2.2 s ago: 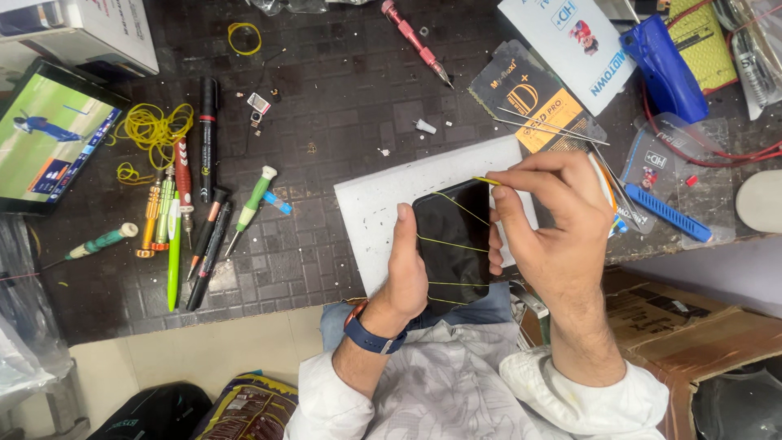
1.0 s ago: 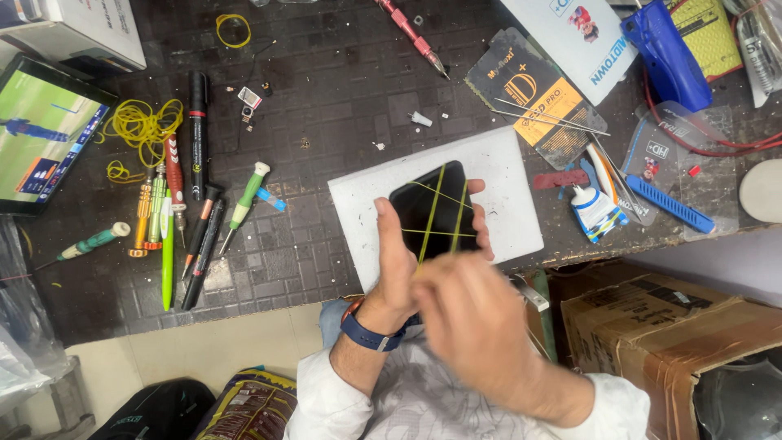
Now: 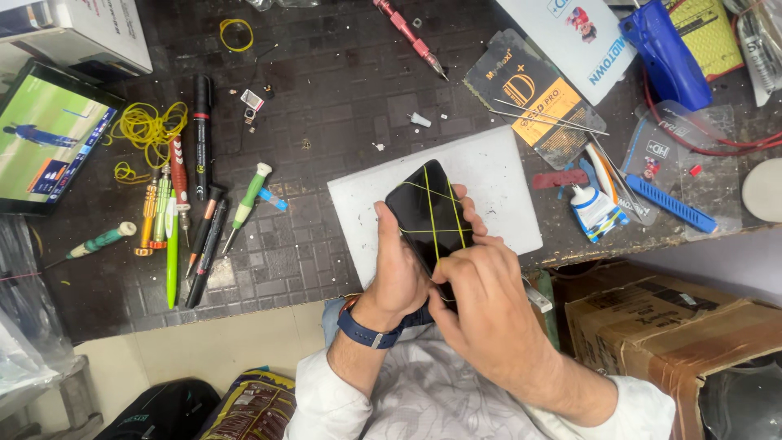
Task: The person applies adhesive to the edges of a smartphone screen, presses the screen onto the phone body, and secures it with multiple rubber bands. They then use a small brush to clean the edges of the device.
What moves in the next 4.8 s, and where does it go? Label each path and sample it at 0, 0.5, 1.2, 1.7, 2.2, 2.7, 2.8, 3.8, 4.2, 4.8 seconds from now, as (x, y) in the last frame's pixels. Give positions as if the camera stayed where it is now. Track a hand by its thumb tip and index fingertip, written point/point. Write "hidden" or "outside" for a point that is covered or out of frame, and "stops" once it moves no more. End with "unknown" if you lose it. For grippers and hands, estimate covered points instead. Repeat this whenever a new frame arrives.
black smartphone: (434, 230) (438, 262) (422, 233) (424, 228) (422, 226) (426, 286) (426, 289) (425, 268) (434, 258) (430, 248)
yellow rubber band: (440, 230) (459, 244) (528, 220) (505, 218) (438, 224) (427, 280) (429, 288) (493, 261) (483, 256) (446, 262)
left hand: (371, 202)/(462, 193) (440, 254)/(465, 227) (392, 204)/(416, 179) (399, 199)/(416, 175) (398, 198)/(393, 154) (386, 249)/(411, 218) (395, 254)/(417, 221) (395, 233)/(412, 197) (419, 234)/(427, 182) (408, 219)/(406, 172)
right hand: (436, 294)/(443, 274) (456, 300)/(480, 276) (742, 254)/(704, 269) (645, 277)/(628, 298) (431, 296)/(443, 264) (450, 361)/(443, 311) (458, 355)/(435, 297) (762, 281)/(690, 294) (671, 273)/(631, 288) (426, 396)/(439, 348)

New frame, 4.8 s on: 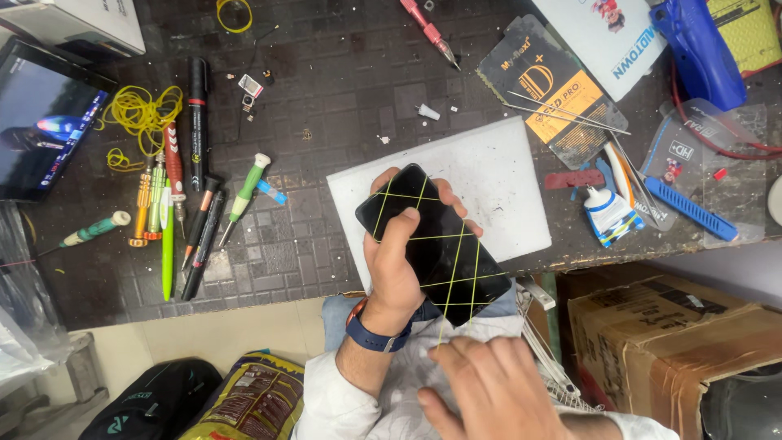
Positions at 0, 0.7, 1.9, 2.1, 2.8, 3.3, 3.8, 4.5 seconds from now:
yellow rubber band: (450, 259) (439, 240) (435, 234) stops
left hand: (413, 214)/(412, 164) (408, 209)/(410, 164) (401, 203)/(416, 169) (401, 201)/(416, 171) (398, 201)/(427, 180) (397, 201)/(428, 180) (389, 200)/(428, 179) (394, 197)/(430, 170)
right hand: (425, 395)/(440, 347) (423, 385)/(444, 322) (422, 394)/(437, 319) (425, 395)/(436, 321) (424, 398)/(430, 327) (427, 398)/(436, 330) (426, 407)/(423, 355) (434, 334)/(448, 298)

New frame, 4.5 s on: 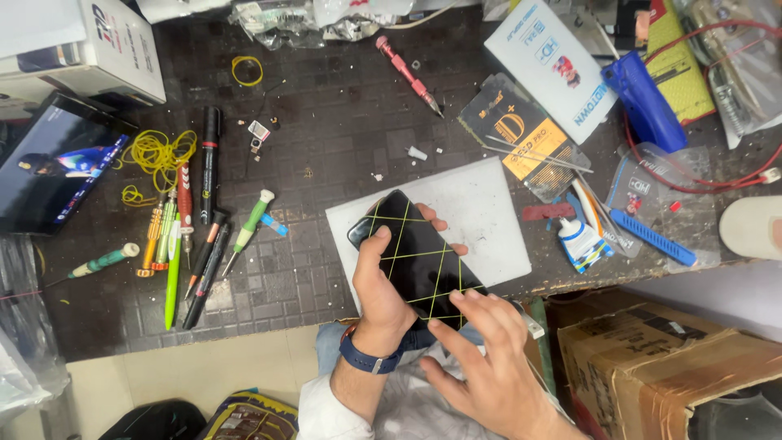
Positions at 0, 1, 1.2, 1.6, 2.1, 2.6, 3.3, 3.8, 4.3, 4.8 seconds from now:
black smartphone: (418, 263) (479, 247) (484, 229) (482, 226) (475, 240) (472, 233) (445, 246) (437, 253) (416, 267) (416, 266)
yellow rubber band: (422, 258) (488, 251) (493, 226) (489, 224) (479, 236) (472, 236) (440, 246) (434, 252) (417, 261) (419, 265)
left hand: (383, 229)/(416, 205) (407, 214)/(427, 209) (415, 216)/(429, 212) (426, 219)/(439, 209) (410, 239)/(420, 220) (349, 227)/(388, 209) (357, 242)/(365, 236) (374, 252)/(369, 221) (366, 251)/(368, 229) (415, 276)/(400, 242)
right hand: (422, 359)/(434, 323) (515, 289)/(513, 258) (530, 264)/(525, 242) (511, 259)/(514, 232) (512, 269)/(512, 244) (524, 262)/(528, 245) (491, 271)/(479, 257) (495, 288)/(475, 285) (469, 299)/(457, 289) (553, 266)/(595, 241)

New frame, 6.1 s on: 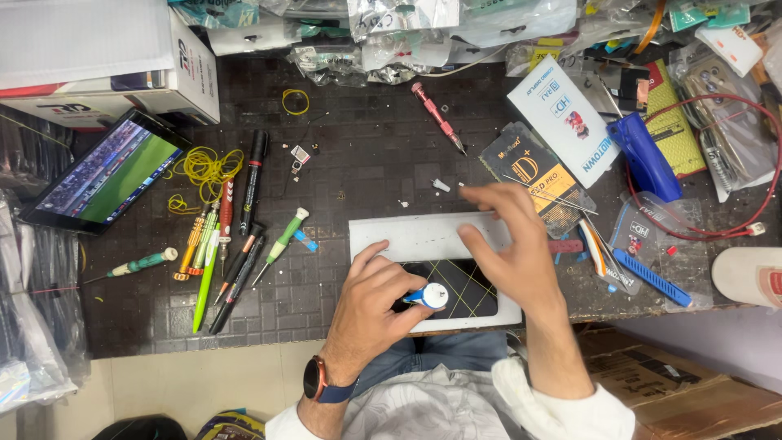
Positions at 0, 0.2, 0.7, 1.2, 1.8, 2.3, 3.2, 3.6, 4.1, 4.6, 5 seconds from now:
blue and white glue tube: (424, 296) (422, 294) (420, 296) (416, 301) (396, 278) (395, 285) stops
small white glue cap: (441, 185) (441, 185) (446, 196) (464, 194) (469, 266) (448, 284) (444, 284) (441, 286) stops
left hand: (434, 306)/(423, 289) (436, 305)/(424, 288) (431, 302)/(422, 288) (423, 303)/(414, 294) (413, 286)/(400, 263) (417, 283)/(402, 270) stops
right hand: (462, 231)/(467, 194) (439, 211)/(437, 180) (448, 205)/(450, 185) (466, 196)/(462, 184) (468, 270)/(463, 259) (447, 288)/(447, 274) (445, 289)/(443, 275) (442, 289)/(442, 278) stops

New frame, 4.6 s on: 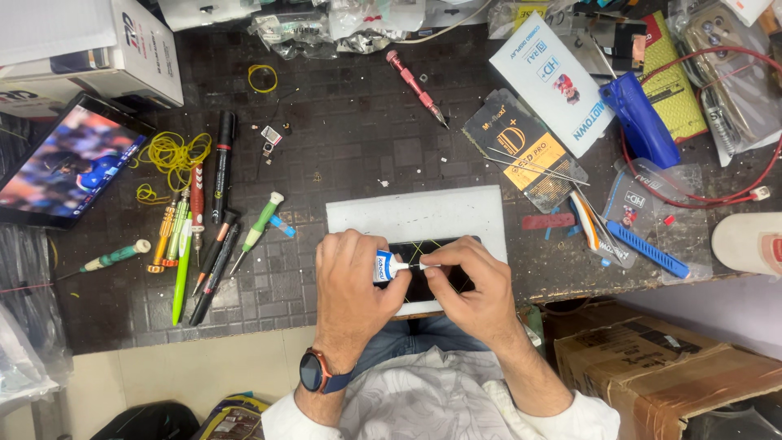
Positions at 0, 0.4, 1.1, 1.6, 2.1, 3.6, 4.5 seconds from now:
blue and white glue tube: (381, 266) (384, 265) (391, 272) (387, 304) (414, 303) (417, 303) (422, 303)
small white glue cap: (428, 266) (426, 269) (425, 276) (481, 299) (445, 304) (431, 302) (445, 302)
left hand: (400, 266)/(385, 250) (402, 266)/(386, 251) (407, 268)/(391, 253) (408, 293)/(398, 279) (432, 310)/(432, 297) (430, 309)/(432, 294) (434, 307)/(437, 293)
right hand: (430, 268)/(431, 258) (430, 271)/(431, 263) (423, 278)/(429, 268) (472, 308)/(464, 290) (446, 310)/(445, 286) (434, 306)/(438, 297) (450, 298)/(452, 289)

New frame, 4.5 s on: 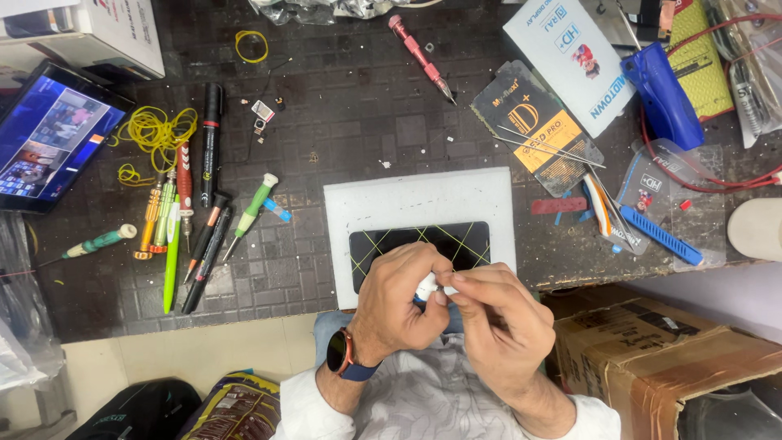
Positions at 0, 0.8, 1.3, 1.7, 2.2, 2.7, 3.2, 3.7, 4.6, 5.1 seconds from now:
blue and white glue tube: (425, 290) (438, 288) (436, 291) (430, 289) (445, 259) (457, 258) (487, 296) (447, 346) (498, 279) (507, 276)
small white glue cap: (450, 290) (468, 283) (454, 288) (446, 287) (490, 247) (505, 241) (535, 276) (453, 336) (531, 245) (550, 252)
left hand: (438, 294)/(442, 279) (451, 288)/(445, 273) (451, 292)/(441, 274) (441, 298)/(439, 275) (459, 298)/(428, 224) (177, 205)/(157, 194) (428, 254)/(428, 241) (533, 245)/(518, 245) (403, 198)/(400, 195) (385, 197)/(384, 192)
right hand: (456, 285)/(458, 277) (470, 285)/(482, 276) (457, 292)/(468, 281) (448, 294)/(462, 281) (477, 255)/(473, 245) (492, 249)/(485, 241) (527, 282)/(504, 291) (400, 335)/(425, 291) (507, 238)/(513, 224) (533, 246)/(543, 242)

